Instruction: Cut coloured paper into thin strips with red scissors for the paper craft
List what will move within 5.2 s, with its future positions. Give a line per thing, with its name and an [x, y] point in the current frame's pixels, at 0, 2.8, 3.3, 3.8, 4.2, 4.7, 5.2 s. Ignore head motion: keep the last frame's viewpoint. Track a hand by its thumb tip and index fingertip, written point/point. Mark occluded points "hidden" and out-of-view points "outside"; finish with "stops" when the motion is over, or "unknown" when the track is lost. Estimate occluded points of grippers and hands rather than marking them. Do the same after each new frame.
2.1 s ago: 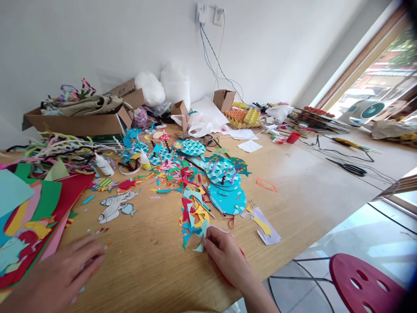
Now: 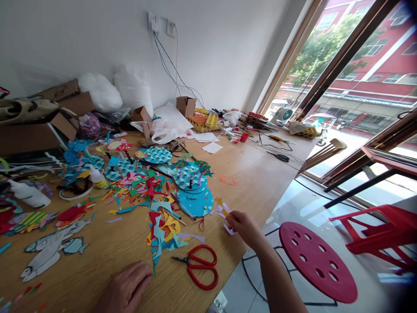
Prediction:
red-handled scissors: [198, 264] [198, 264] [198, 264] [198, 264] [198, 264] [188, 274] [196, 271]
lilac paper piece with a thin tail: [227, 216] [242, 194] [247, 190] [223, 195] [143, 240] [112, 227] [91, 229]
wide notched lilac paper scrap: [230, 226] [241, 196] [235, 208] stops
long yellow paper scrap: [224, 207] [217, 223] stops
right hand: [228, 217]/[228, 225] [249, 204]/[243, 208] [251, 201]/[245, 202] [221, 204]/[218, 214] [162, 241]/[162, 259] [186, 261]/[184, 264] [208, 266]/[203, 266]

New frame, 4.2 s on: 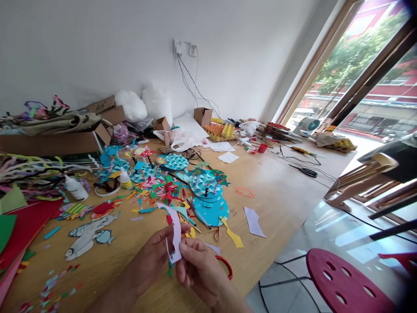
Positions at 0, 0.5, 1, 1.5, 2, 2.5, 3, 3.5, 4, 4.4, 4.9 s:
red-handled scissors: [223, 265] [205, 279] [211, 281] [182, 279] [165, 278] [164, 276] [164, 275] [163, 273] [160, 275] [158, 275] [154, 275]
lilac paper piece with a thin tail: [175, 233] [151, 220] [134, 218] [137, 222] [138, 224] [140, 227] [142, 230] [143, 236] [143, 243] [140, 246] [139, 252]
left hand: [178, 233]/[186, 229] [152, 224]/[156, 222] [132, 222]/[135, 226] [138, 227]/[138, 238] [141, 227]/[137, 244] [143, 231]/[146, 240] [147, 234]/[146, 247] [147, 240]/[147, 255] [149, 248]/[151, 259] [145, 249]/[145, 260] [146, 251]/[145, 268]
right hand: [183, 242]/[181, 259] [201, 268]/[199, 271] [223, 278]/[218, 278] [173, 281]/[174, 281] [158, 272]/[159, 286] [159, 265]/[161, 286] [157, 266]/[158, 287] [155, 267]/[158, 288] [151, 267]/[151, 292] [151, 269]/[157, 290] [147, 263]/[152, 289]

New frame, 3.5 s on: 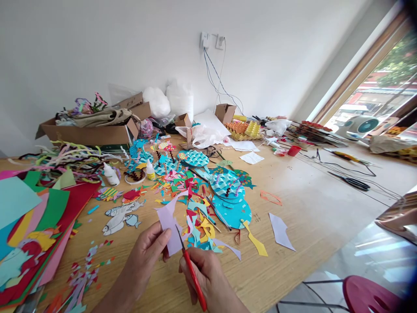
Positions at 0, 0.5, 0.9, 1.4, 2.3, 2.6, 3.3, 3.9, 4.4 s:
red-handled scissors: [190, 266] [188, 267] [186, 267] [184, 266] [188, 273] [188, 273] [190, 270] [197, 240] [187, 252]
lilac paper piece with a thin tail: [169, 226] [170, 233] [167, 235] [167, 240] [170, 247] [171, 248] [173, 246] [169, 229] [158, 210]
left hand: [173, 231]/[173, 244] [176, 238]/[176, 250] [172, 238]/[172, 249] [173, 241]/[171, 256] [177, 252]/[171, 270] [178, 252]/[173, 271] [180, 255]/[176, 275] [173, 232]/[171, 243] [166, 222]/[164, 231]
right hand: [179, 258]/[181, 278] [176, 257]/[175, 280] [176, 258]/[181, 279] [174, 252]/[177, 278] [176, 254]/[174, 282] [176, 259]/[175, 285] [178, 254]/[176, 282] [176, 247]/[184, 240] [176, 244]/[178, 252]

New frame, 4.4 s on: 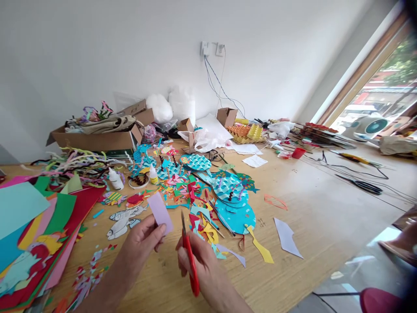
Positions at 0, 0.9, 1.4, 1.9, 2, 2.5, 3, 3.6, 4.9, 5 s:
red-handled scissors: [189, 256] [186, 269] [186, 269] [186, 271] [187, 270] [188, 269] [187, 271] stops
lilac paper piece with a thin tail: [160, 214] [163, 214] [164, 215] [166, 218] [167, 221] [170, 225] [170, 230] [172, 234] [176, 246] [176, 246]
left hand: [169, 226]/[167, 236] [173, 227]/[174, 233] [174, 229]/[174, 236] [175, 232]/[174, 242] [176, 234]/[176, 245] [179, 238]/[177, 250] [175, 229]/[174, 242] [178, 235]/[177, 247] stops
right hand: [178, 249]/[180, 257] [176, 256]/[179, 275] [176, 254]/[179, 278] [177, 258]/[179, 279] [177, 257]/[177, 278] [177, 255]/[175, 277] [178, 258]/[176, 279] [178, 258]/[173, 278] stops

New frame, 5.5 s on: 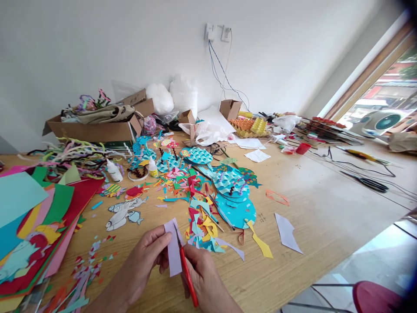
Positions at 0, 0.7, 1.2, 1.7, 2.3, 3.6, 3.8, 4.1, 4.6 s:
red-handled scissors: [186, 267] [179, 267] [179, 258] [182, 246] [177, 273] stops
lilac paper piece with a thin tail: [173, 247] [167, 253] [158, 250] [161, 233] [152, 214] [156, 219] [158, 223] [160, 225] [163, 230]
left hand: [176, 234]/[174, 249] [171, 240]/[167, 253] [163, 239]/[157, 255] [168, 242]/[165, 250] [160, 224]/[161, 228] [162, 226]/[164, 231] [165, 229]/[166, 236] [167, 230]/[168, 239] [170, 237]/[170, 245]
right hand: [176, 251]/[177, 277] [169, 251]/[170, 277] [160, 265]/[171, 258] [165, 253]/[174, 250] [169, 259]/[175, 278] [170, 260]/[176, 279] [170, 260]/[175, 279] [170, 257]/[178, 278] [168, 256]/[165, 276]

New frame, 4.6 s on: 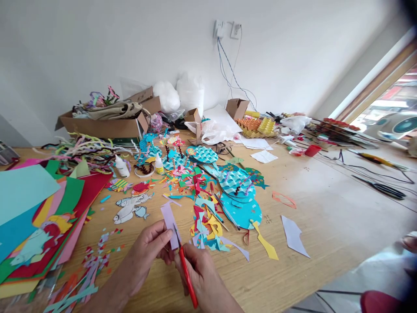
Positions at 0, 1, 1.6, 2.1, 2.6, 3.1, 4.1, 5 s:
red-handled scissors: [185, 268] [186, 268] [186, 268] [184, 266] [184, 267] [186, 267] [183, 254] [184, 265]
lilac paper piece with a thin tail: [170, 226] [172, 232] [173, 235] [172, 236] [171, 238] [175, 245] [167, 237] [159, 213]
left hand: [177, 233]/[177, 241] [176, 230]/[177, 239] [179, 234]/[178, 244] [174, 231]/[175, 241] [173, 226]/[172, 239] [177, 232]/[176, 243] [169, 225]/[167, 237] [168, 222]/[166, 230]
right hand: [175, 251]/[171, 270] [177, 251]/[176, 273] [176, 252]/[169, 272] [175, 252]/[174, 273] [176, 254]/[176, 273] [177, 250]/[172, 272] [174, 237]/[177, 260] [176, 258]/[180, 266]

